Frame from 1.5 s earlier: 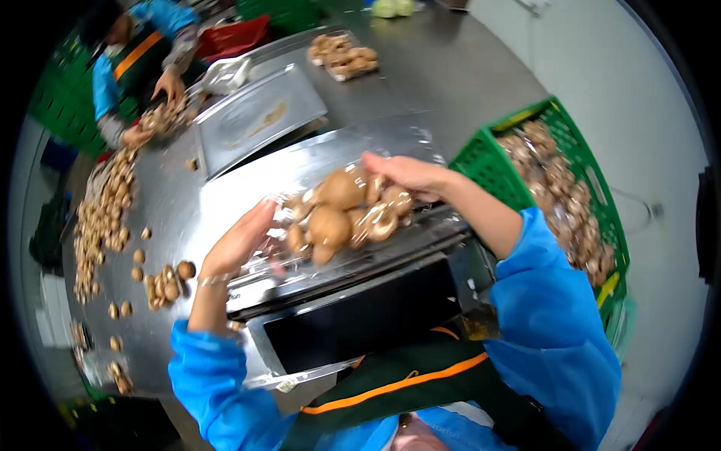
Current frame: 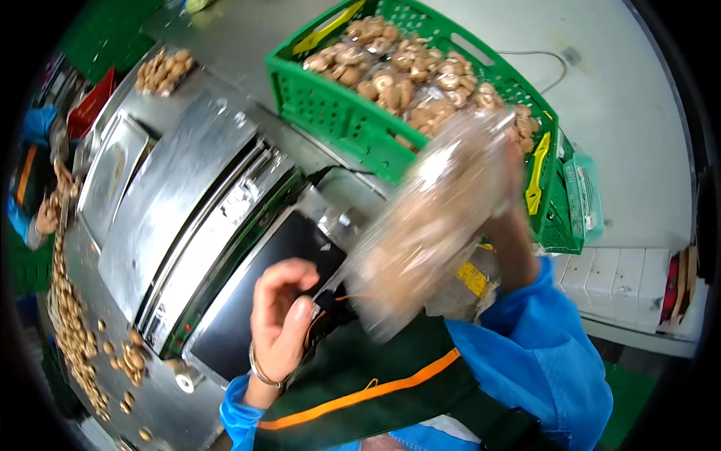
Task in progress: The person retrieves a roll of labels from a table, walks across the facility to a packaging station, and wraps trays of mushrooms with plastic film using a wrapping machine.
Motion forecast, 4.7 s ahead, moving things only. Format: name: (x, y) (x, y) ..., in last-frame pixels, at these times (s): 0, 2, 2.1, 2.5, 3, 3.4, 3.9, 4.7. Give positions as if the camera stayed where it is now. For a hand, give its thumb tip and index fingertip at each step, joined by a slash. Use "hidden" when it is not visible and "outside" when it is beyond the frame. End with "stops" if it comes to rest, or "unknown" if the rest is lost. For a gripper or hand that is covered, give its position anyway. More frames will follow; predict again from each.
clear tray of brown mushrooms: (172, 71) hidden hidden (162, 160) (175, 197) (175, 197) (175, 197) (266, 279)
clear plastic wrapping film: hidden (186, 276) (186, 276) (186, 276) (186, 276) (185, 287) (153, 217) hidden

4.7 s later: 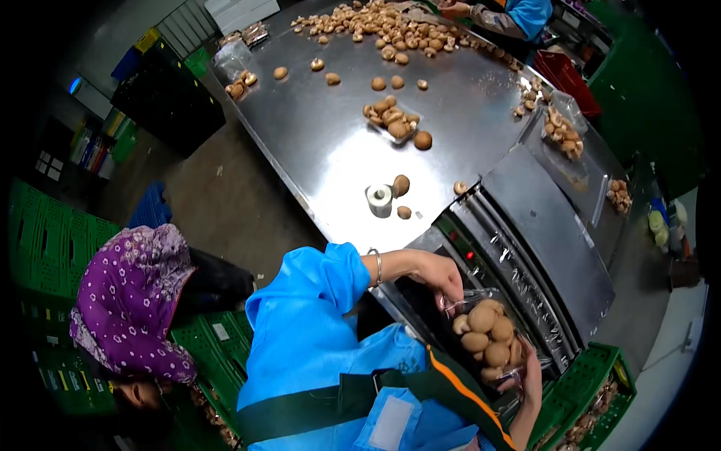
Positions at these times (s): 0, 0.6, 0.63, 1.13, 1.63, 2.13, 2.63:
clear tray of brown mushrooms: (487, 337) (413, 375) (415, 375) outside outside hidden hidden
strip of white and green labels: (354, 278) (354, 278) (354, 278) (354, 278) (354, 278) (354, 278) (359, 318)
left hand: (467, 298)/(462, 305) (425, 340)/(423, 345) (435, 346)/(434, 350) (544, 428)/(543, 427) (528, 420)/(527, 417) outside (354, 322)/(352, 324)
right hand: (538, 351)/(521, 341) (456, 385)/(450, 379) (455, 379)/(449, 371) outside outside outside outside

